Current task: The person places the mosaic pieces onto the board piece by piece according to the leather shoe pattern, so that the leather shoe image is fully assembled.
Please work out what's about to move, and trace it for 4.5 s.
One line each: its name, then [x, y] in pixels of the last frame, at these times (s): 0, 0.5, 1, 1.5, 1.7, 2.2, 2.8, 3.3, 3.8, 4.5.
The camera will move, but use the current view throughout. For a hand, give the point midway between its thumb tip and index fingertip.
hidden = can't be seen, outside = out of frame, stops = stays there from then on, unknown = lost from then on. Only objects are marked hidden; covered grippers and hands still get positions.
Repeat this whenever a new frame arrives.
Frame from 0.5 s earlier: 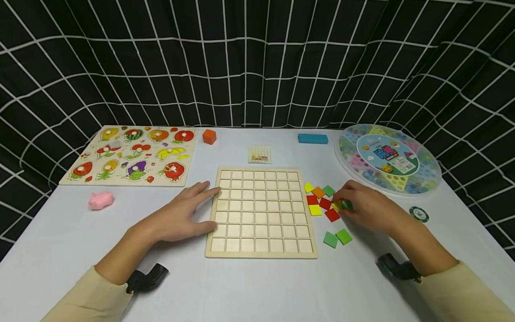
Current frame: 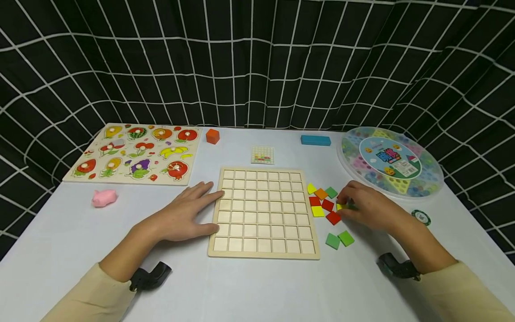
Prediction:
yellow quarter-circle tile: [339, 207] [337, 207] [300, 202] [259, 195] [245, 196] [238, 207] stops
right hand: [341, 212] [338, 210] [314, 194] [266, 193] [250, 196] [244, 205] [255, 202] [300, 187] [313, 190] [314, 193]

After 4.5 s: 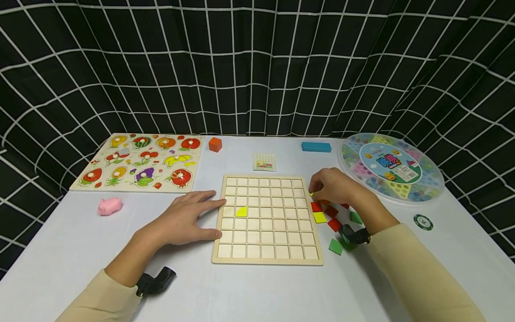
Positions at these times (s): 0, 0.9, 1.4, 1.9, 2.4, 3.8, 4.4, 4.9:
yellow quarter-circle tile: [311, 194] [313, 194] [307, 183] [277, 198] [265, 205] [266, 213] stops
right hand: [315, 198] [316, 198] [309, 186] [279, 201] [266, 203] [279, 205] [321, 219] [324, 219]

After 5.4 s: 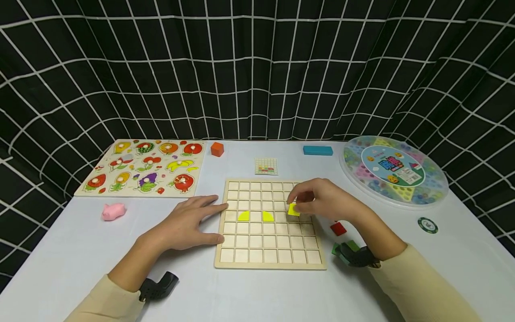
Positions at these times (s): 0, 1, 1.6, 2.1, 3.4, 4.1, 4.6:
yellow square tile: [294, 209] [256, 228] stops
orange square tile: [329, 204] [329, 204] [329, 204] hidden [330, 199] [284, 198] [251, 218]
right hand: [296, 209] [258, 227] [266, 221] [306, 206] [332, 201] [287, 195] [254, 215]

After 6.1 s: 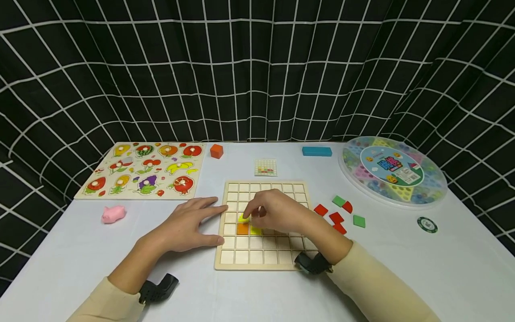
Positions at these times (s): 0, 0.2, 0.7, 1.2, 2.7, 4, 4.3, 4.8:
green square tile: [339, 201] [339, 201] hidden hidden [338, 198] [308, 195] [272, 213] [243, 240]
right hand: [253, 223] [265, 218] [303, 210] [324, 208] [339, 200] [312, 194] [276, 211] [247, 239]

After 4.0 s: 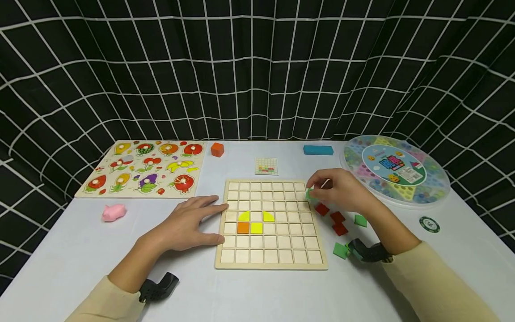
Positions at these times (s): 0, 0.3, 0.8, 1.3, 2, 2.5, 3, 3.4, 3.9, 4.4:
green square tile: [309, 194] [273, 213] [244, 239] stops
red square tile: [340, 229] [340, 229] [340, 229] [340, 229] hidden hidden [339, 227] [331, 227] [284, 228] [257, 241]
right hand: [313, 193] [277, 210] [247, 238] [245, 242] [282, 228] [327, 228] [341, 232] [337, 227] [289, 226] [261, 238]

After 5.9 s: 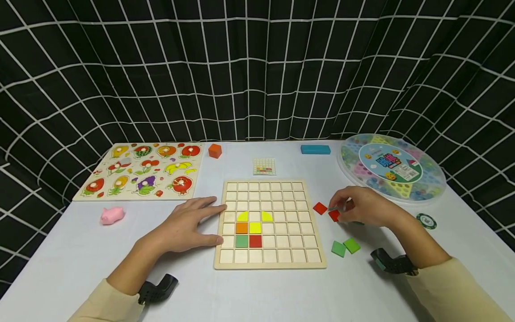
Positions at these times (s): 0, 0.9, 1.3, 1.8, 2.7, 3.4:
red square tile: [335, 215] [302, 212] [273, 235] [270, 242] stops
right hand: [338, 215] [304, 210] [277, 231] [271, 239] [330, 238] [357, 246]

